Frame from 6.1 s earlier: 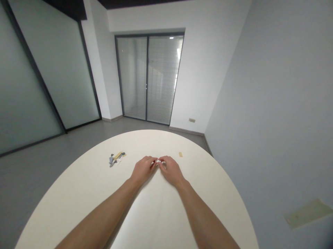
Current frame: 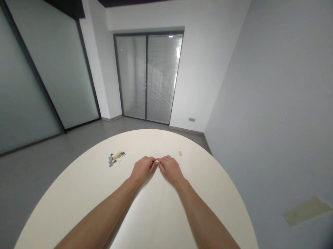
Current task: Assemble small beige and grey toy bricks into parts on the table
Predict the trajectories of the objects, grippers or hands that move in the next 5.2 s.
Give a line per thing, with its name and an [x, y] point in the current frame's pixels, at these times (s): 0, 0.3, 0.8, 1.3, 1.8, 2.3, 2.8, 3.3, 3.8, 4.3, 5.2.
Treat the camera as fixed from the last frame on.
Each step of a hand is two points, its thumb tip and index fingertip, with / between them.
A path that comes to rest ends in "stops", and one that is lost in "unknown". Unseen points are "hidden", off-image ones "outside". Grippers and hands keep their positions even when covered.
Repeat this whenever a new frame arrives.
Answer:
right hand: [160, 163]/[156, 160] [159, 163]/[156, 162] [159, 164]/[156, 160] [158, 163]/[156, 158] [158, 163]/[156, 160] [159, 164]/[157, 162] [159, 163]/[157, 163] [159, 164]/[157, 165] [159, 165]/[158, 167] [160, 164]/[156, 162] [159, 163]/[157, 159]

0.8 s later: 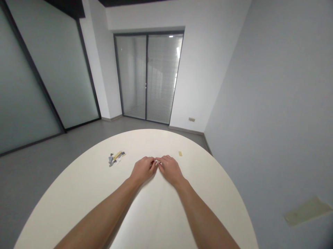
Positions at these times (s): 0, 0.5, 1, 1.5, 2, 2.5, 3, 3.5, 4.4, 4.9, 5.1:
right hand: [159, 164]/[155, 160] [158, 163]/[156, 158] [158, 163]/[156, 160] [159, 163]/[157, 162] [159, 163]/[157, 163] [159, 164]/[157, 165] [159, 165]/[158, 167] [160, 164]/[156, 162] [159, 163]/[157, 159] stops

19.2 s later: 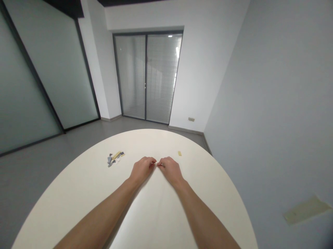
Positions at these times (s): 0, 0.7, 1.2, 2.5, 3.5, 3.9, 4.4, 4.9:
small white toy brick: [161, 164] hidden hidden hidden hidden hidden hidden [167, 152]
right hand: [160, 165]/[158, 165] [160, 164]/[158, 165] [160, 165]/[157, 165] [158, 164]/[157, 165] [159, 163]/[161, 157] stops

